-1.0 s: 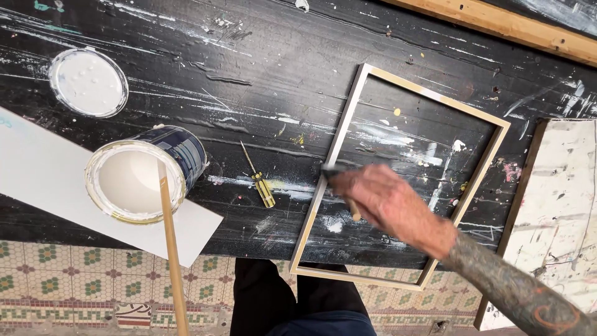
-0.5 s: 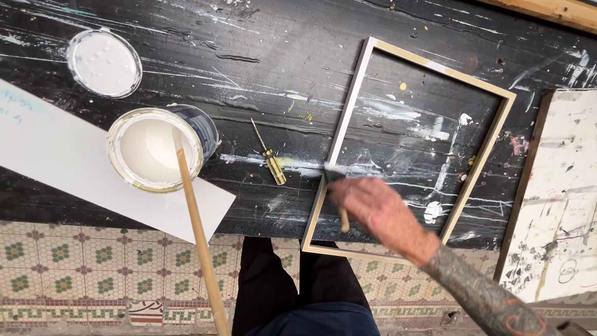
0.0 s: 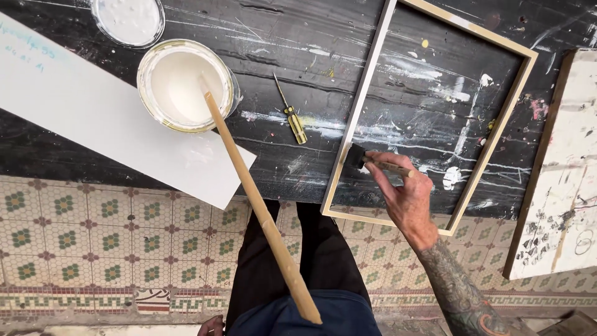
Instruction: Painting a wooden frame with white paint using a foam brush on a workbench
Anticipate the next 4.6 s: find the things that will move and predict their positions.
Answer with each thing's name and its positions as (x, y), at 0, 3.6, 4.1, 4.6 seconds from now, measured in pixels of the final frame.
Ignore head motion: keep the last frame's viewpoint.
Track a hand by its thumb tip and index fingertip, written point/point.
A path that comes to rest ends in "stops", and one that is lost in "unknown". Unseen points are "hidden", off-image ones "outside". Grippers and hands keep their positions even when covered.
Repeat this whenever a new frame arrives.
black foam brush with wooden handle: (376, 162) (368, 150) (375, 132) (365, 166)
right hand: (368, 168)/(374, 157) (362, 154)/(366, 153) (367, 134)/(374, 130) (361, 171)/(365, 165)

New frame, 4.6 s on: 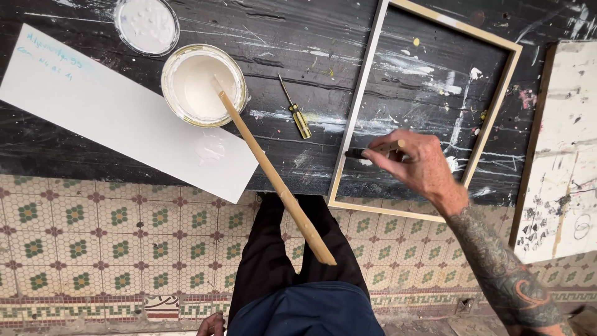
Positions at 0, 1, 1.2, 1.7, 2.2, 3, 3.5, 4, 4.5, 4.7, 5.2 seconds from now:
black foam brush with wooden handle: (374, 150) (195, 156) (197, 158) (292, 201) (390, 163) (370, 180) (372, 169) (374, 145) (369, 150) (381, 120) (385, 117)
left hand: (220, 314)/(221, 314) (239, 327)/(245, 325) (236, 326)/(242, 323) (233, 317)/(237, 314) (248, 319)/(250, 316) (259, 319)/(262, 316) stops
right hand: (370, 155)/(374, 150) (196, 162)/(199, 162) (198, 164)/(200, 162) (301, 198)/(289, 196) (382, 166)/(384, 165) (368, 185)/(370, 178) (369, 173)/(369, 163) (369, 147)/(371, 147) (364, 155)/(362, 150) (380, 122)/(379, 115) (384, 116)/(384, 118)

